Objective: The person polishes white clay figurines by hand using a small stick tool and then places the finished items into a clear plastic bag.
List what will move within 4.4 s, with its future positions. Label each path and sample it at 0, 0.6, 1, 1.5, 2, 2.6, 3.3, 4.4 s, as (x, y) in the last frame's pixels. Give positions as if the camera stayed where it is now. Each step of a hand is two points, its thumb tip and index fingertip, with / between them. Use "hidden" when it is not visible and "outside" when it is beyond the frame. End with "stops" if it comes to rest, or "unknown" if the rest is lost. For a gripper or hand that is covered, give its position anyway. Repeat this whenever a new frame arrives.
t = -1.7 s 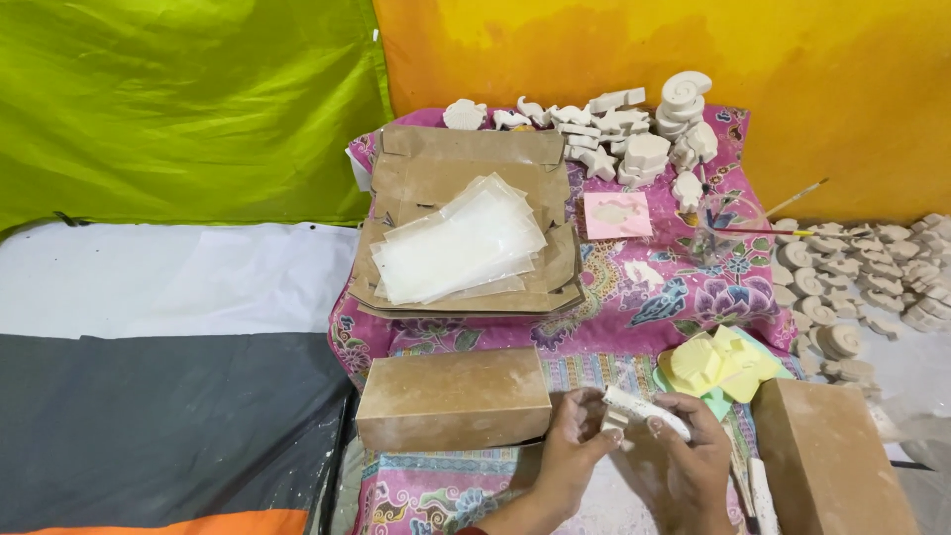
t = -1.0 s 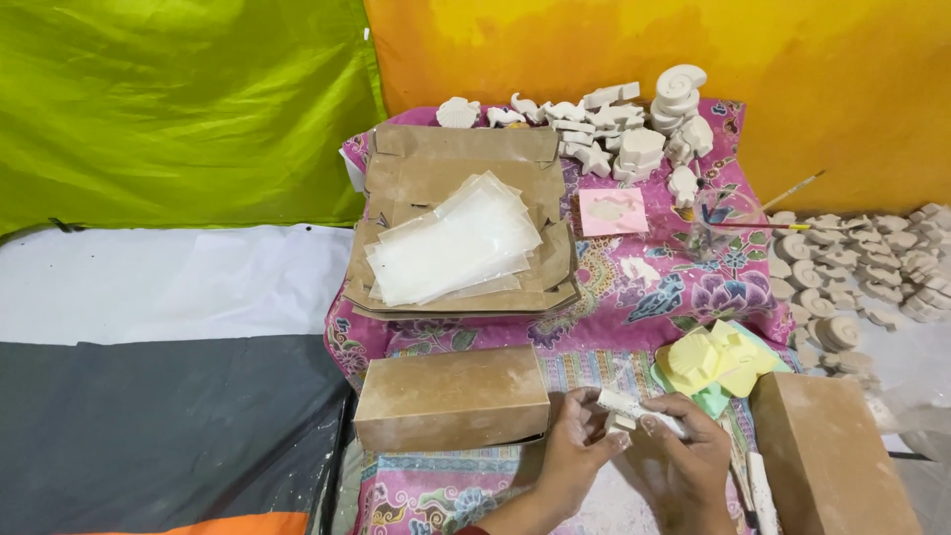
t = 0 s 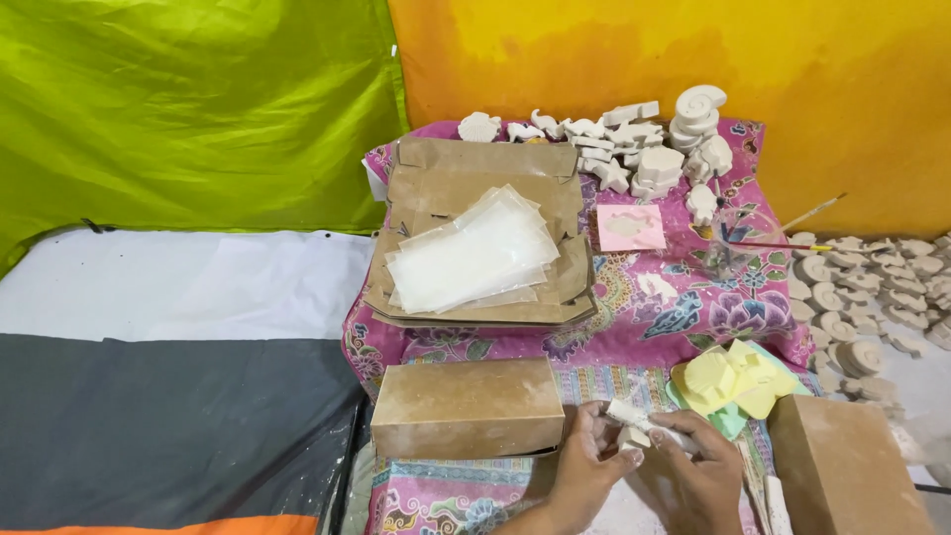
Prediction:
small white polishing stick: (649, 425) (661, 415) (652, 420) (670, 414) (664, 414) (656, 430) (660, 426) (646, 425)
left hand: (635, 459)/(611, 403) (635, 459)/(613, 408) (632, 456)/(613, 408) (634, 459)/(618, 412) (626, 449)/(622, 408) (615, 435)/(622, 417) (615, 434)/(622, 413) (602, 420)/(627, 418)
right hand: (655, 443)/(655, 424) (669, 439)/(671, 415) (661, 438)/(658, 420) (678, 435)/(682, 413) (668, 429)/(672, 409) (662, 445)/(663, 419) (667, 442)/(668, 417) (647, 446)/(650, 417)

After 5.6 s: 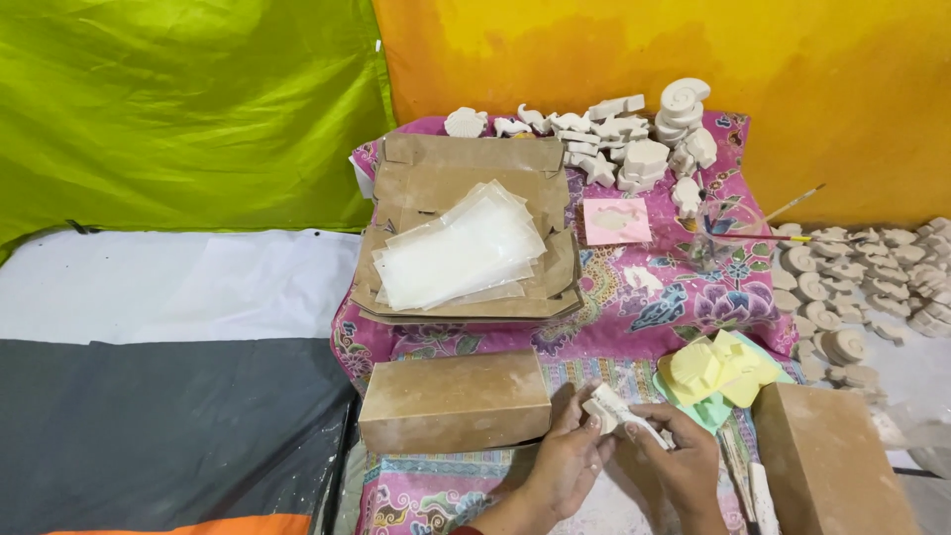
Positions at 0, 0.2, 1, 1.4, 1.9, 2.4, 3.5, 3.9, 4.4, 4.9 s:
small white polishing stick: (632, 418) (636, 418) (634, 413) (628, 421) (647, 409) (651, 409) (640, 421) (640, 420) (647, 407) (658, 411)
right hand: (632, 436)/(634, 412) (639, 437)/(644, 410) (629, 435)/(640, 404) (626, 442)/(629, 411) (649, 426)/(649, 397) (654, 423)/(652, 398) (632, 433)/(630, 415) (634, 431)/(631, 416) (645, 420)/(650, 396) (659, 425)/(666, 401)

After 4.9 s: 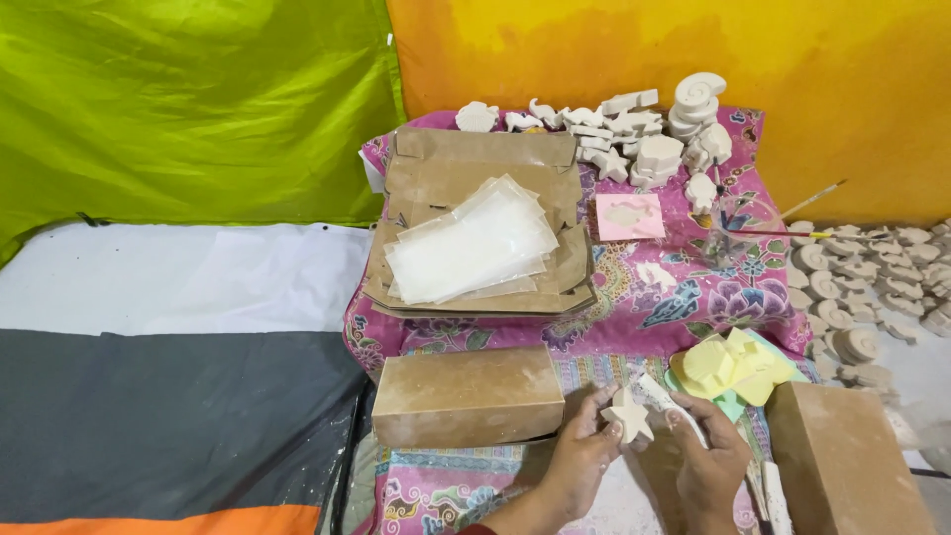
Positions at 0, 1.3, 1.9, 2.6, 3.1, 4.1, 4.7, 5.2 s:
white clay star figurine: (629, 418) (629, 417) (624, 428) (611, 420) (616, 423) (615, 424) (621, 395) (631, 401)
small white polishing stick: (672, 409) (672, 405) (644, 430) (636, 427) (635, 426) hidden hidden hidden
left hand: (619, 429)/(619, 390) (612, 418)/(627, 389) (610, 422)/(625, 396) (600, 408)/(639, 411) (598, 406)/(645, 410) (613, 416)/(637, 408) (594, 390)/(626, 402) (621, 397)/(630, 388)
right hand: (673, 423)/(680, 399) (679, 417)/(680, 391) (642, 452)/(646, 422) (637, 446)/(637, 422) (637, 447)/(639, 422) (617, 422)/(614, 391) (632, 408)/(636, 372) (650, 374)/(612, 370)

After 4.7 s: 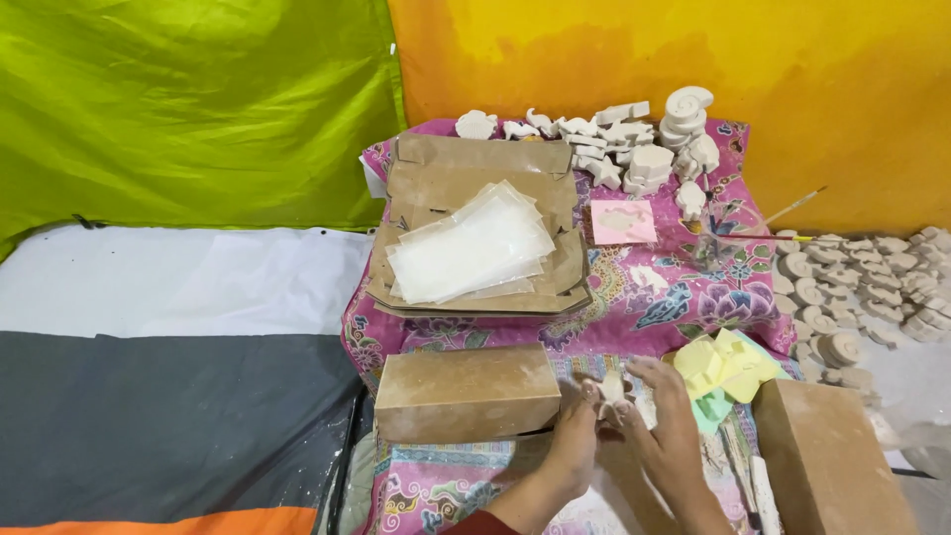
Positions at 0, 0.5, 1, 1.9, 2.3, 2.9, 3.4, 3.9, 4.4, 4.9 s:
white clay star figurine: (612, 391) (622, 395) (630, 379) (635, 399) (635, 401) (627, 444) (670, 481) (686, 517) (682, 512) (722, 474)
clear plastic bag: (471, 250) (471, 250) (471, 250) (471, 250) (464, 239) (567, 366) (596, 440) (605, 470) (601, 472) (613, 472)
left hand: (586, 386)/(617, 398) (613, 391)/(621, 383) (621, 391)/(620, 360) (398, 262)/(391, 248) (386, 239)/(385, 235) (569, 373)/(555, 344) (561, 442)/(567, 399) (590, 520)/(583, 478) (578, 472)/(586, 473) (566, 474)/(588, 446)
right hand: (623, 401)/(627, 367) (639, 369)/(603, 367) (639, 395)/(623, 359) (655, 379)/(624, 383) (645, 382)/(619, 386) (601, 422)/(607, 344) (634, 486)/(632, 430) (655, 525)/(637, 483) (647, 523)/(641, 476) (756, 484)/(710, 418)

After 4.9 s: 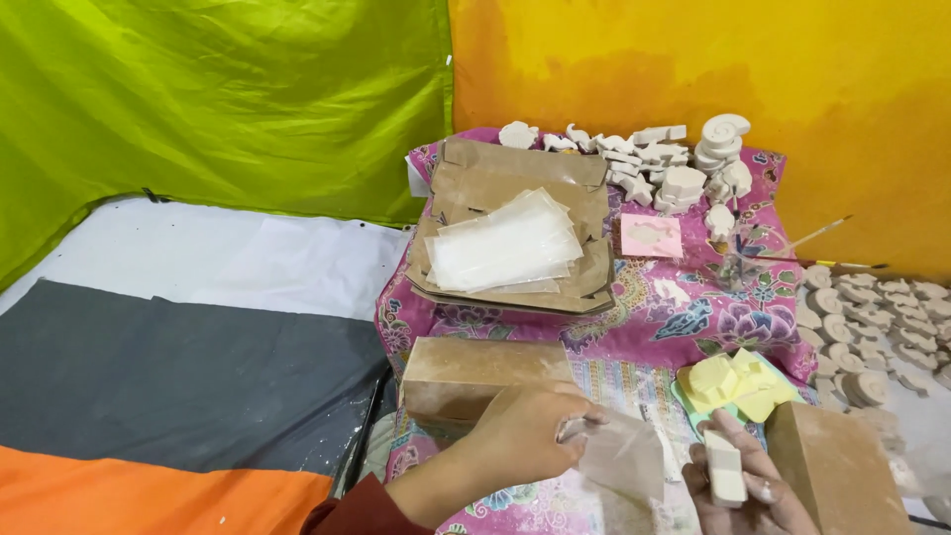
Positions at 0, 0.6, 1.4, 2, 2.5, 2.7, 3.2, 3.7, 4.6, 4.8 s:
white clay star figurine: (724, 467) (632, 436) (630, 419) (627, 410) (625, 402) (601, 436) (611, 430) (616, 470) (620, 471) (623, 460)
clear plastic bag: (620, 453) (608, 477) (610, 453) (640, 382) (623, 394) (609, 428) (618, 428) (619, 467) (643, 474) (655, 502)
left hand: (576, 443)/(598, 422) (594, 461)/(609, 426) (603, 443)/(619, 426) (668, 361)/(692, 355) (649, 378)/(668, 384) (611, 389)/(651, 404) (589, 407)/(588, 401) (596, 504)/(589, 422) (611, 491)/(619, 459) (604, 461)/(627, 432)
right hand: (755, 477)/(717, 416) (641, 460)/(639, 449) (666, 447)/(634, 427) (707, 394)/(701, 370) (675, 449)/(657, 394) (685, 452)/(682, 427) (669, 435)/(667, 422) (665, 448)/(655, 430) (652, 486)/(633, 468) (640, 497)/(631, 457)

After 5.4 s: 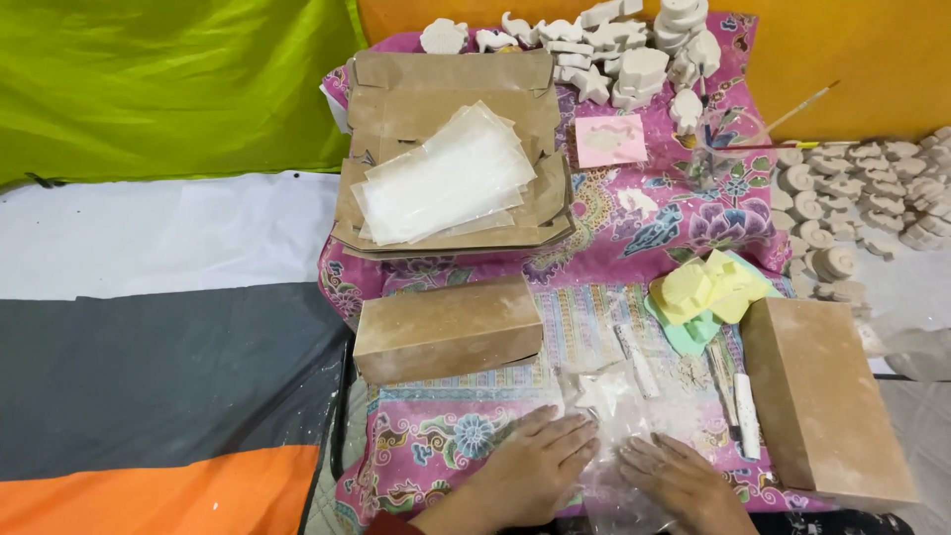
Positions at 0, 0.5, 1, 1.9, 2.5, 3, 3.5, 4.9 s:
white clay star figurine: (602, 392) (602, 401) (603, 404) (608, 416) (631, 412) (589, 377) (572, 376) hidden
clear plastic bag: (614, 438) (610, 426) (606, 425) (611, 427) (632, 410) (583, 378) (574, 364) hidden
brown cardboard box with lid: (449, 330) (449, 330) (449, 330) (449, 330) (449, 330) (449, 330) (441, 325) (429, 328)
left hand: (577, 482)/(594, 441) (581, 478)/(585, 468) (567, 472)/(575, 458) (598, 410)/(588, 400) (609, 419)/(617, 397) (575, 409)/(553, 361) (426, 357)/(437, 291) (430, 363)/(420, 312)
right hand: (641, 504)/(620, 471) (644, 485)/(633, 462) (617, 510)/(622, 451) (629, 420)/(641, 441) (658, 401)/(642, 397) (607, 390)/(602, 378) (596, 358)/(599, 374) (501, 442)/(485, 414)

